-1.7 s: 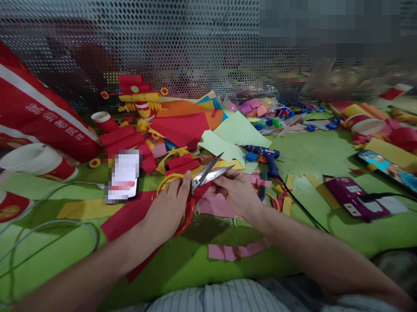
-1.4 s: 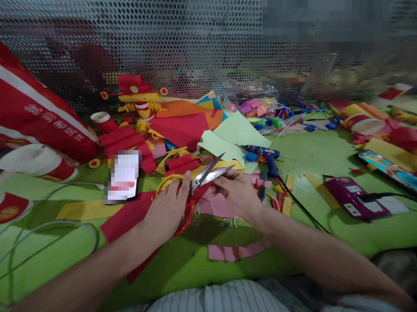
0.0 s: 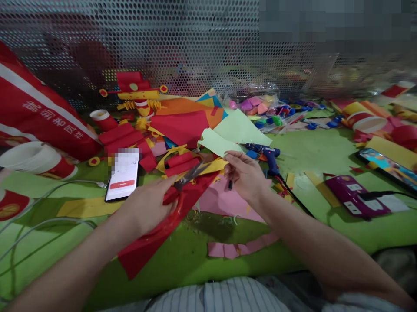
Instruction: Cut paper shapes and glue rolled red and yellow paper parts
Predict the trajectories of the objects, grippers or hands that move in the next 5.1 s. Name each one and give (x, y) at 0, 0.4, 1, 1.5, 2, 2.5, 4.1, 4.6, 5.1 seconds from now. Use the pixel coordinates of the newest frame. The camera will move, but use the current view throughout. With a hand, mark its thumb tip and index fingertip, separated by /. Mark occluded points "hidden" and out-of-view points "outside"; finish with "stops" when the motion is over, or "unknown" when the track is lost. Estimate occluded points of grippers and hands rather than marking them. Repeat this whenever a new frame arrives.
scissors with red and yellow handles: (180, 185) (199, 216) (171, 171) (171, 157) (192, 141) (190, 139) hidden (188, 147) (193, 152)
light green paper sheet with cut edges: (220, 143) (220, 143) (212, 141) (218, 138) (227, 156) (210, 176) (211, 149) (225, 134) (251, 117)
tiny light green paper cutout: (227, 154) (218, 164) hidden hidden hidden hidden hidden hidden hidden
left hand: (173, 199)/(180, 179) (187, 229)/(197, 213) (172, 182)/(171, 182) (178, 172)/(178, 169) (202, 140)/(203, 147) (201, 159)/(197, 135) unknown
right hand: (225, 157)/(227, 157) (217, 164)/(221, 164) (211, 152)/(210, 148) (226, 141)/(219, 139) (232, 153)/(229, 149) (207, 162)/(210, 165) (203, 162)/(198, 157) (213, 151)/(213, 152) (235, 133)/(234, 137)

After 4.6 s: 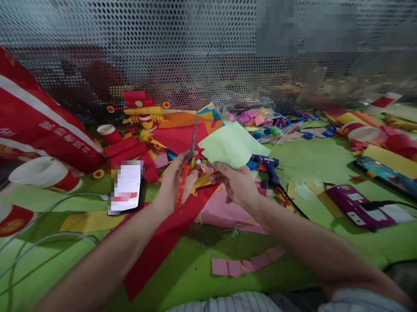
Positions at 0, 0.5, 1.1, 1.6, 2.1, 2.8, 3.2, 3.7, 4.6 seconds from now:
scissors with red and yellow handles: (191, 160) (195, 165) (200, 169) (199, 168) (199, 168) (198, 167) (197, 167) (198, 167) (200, 169)
light green paper sheet with cut edges: (225, 149) (247, 134) (232, 143) (230, 143) (229, 144) (228, 143) (237, 138) (231, 141) (222, 151)
right hand: (214, 164)/(215, 165) (235, 147)/(234, 150) (222, 161)/(224, 162) (221, 163)/(223, 163) (223, 164)/(222, 165) (222, 164)/(224, 168) (219, 167)/(224, 168) (222, 165)/(224, 167) (225, 164)/(228, 156)

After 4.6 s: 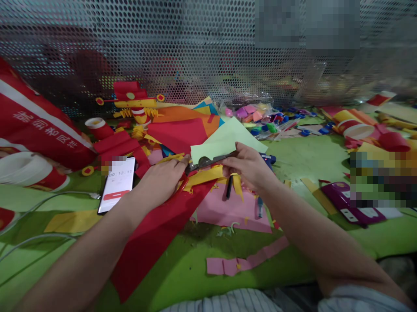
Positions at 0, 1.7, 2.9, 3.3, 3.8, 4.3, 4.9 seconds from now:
scissors with red and yellow handles: (195, 166) (204, 169) (203, 169) (203, 168) (201, 168) stops
light green paper sheet with cut edges: (218, 147) (219, 142) (222, 140) (223, 139) (222, 144) (221, 144) (217, 150)
left hand: (174, 172)/(186, 161) (195, 187)/(202, 162) (190, 183)/(198, 160) (190, 183)/(198, 162) (182, 180)/(194, 161) (180, 177)/(191, 164) (178, 174)/(190, 160)
right hand: (222, 162)/(225, 153) (222, 159)/(225, 161) (220, 160)/(225, 166) (220, 162)/(224, 167) (220, 163)/(224, 165) (220, 163)/(223, 163) (221, 165)/(220, 165)

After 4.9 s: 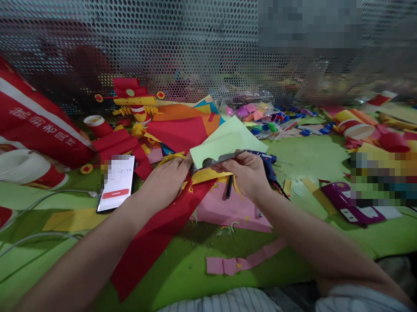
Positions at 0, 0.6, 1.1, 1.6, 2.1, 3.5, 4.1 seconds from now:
scissors with red and yellow handles: (199, 168) (203, 167) (204, 166) (206, 165) (206, 167) (207, 169) (207, 171)
light green paper sheet with cut edges: (218, 149) (211, 151) (214, 148) (212, 150) (213, 150) (215, 148) (209, 154)
left hand: (178, 172)/(190, 159) (177, 174)/(188, 165) (180, 175)/(190, 169) (179, 174)/(188, 170) (177, 176)/(186, 175) (180, 177)/(193, 168) (182, 176)/(191, 169)
right hand: (222, 164)/(220, 164) (221, 164)/(222, 163) (220, 161)/(220, 165) (222, 163)/(218, 168) (221, 163)/(220, 166) (219, 167)/(220, 177) (221, 170)/(218, 175)

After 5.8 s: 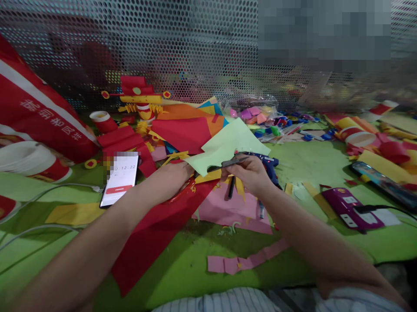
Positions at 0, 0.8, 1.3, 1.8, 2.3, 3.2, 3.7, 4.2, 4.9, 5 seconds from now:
scissors with red and yellow handles: hidden (192, 159) (201, 167) (194, 161) (184, 153) (166, 138) (174, 148) (186, 158) (198, 160) (201, 160)
light green paper sheet with cut edges: (212, 155) (248, 160) (248, 160) (248, 160) (244, 157) (221, 147) (197, 136) stops
tiny light green paper cutout: hidden (213, 170) (208, 173) (212, 173) hidden hidden (196, 158) (203, 167) (221, 152) (224, 151)
right hand: (225, 169)/(224, 172) (208, 171)/(209, 178) (207, 179)/(209, 187) (207, 175)/(208, 176) (267, 151)/(267, 152) unknown

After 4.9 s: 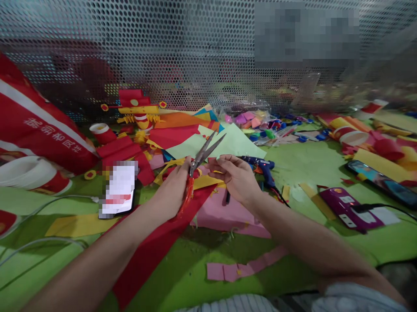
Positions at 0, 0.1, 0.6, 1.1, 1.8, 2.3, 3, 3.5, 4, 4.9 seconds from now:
scissors with red and yellow handles: (194, 167) (196, 167) (201, 173) stops
left hand: (192, 180)/(189, 176) (194, 184)/(192, 175) (190, 192)/(199, 166) (190, 190)/(197, 166) (189, 188)/(197, 167) (188, 189)/(197, 167) (185, 187)/(197, 167) (186, 185)/(196, 169) unknown

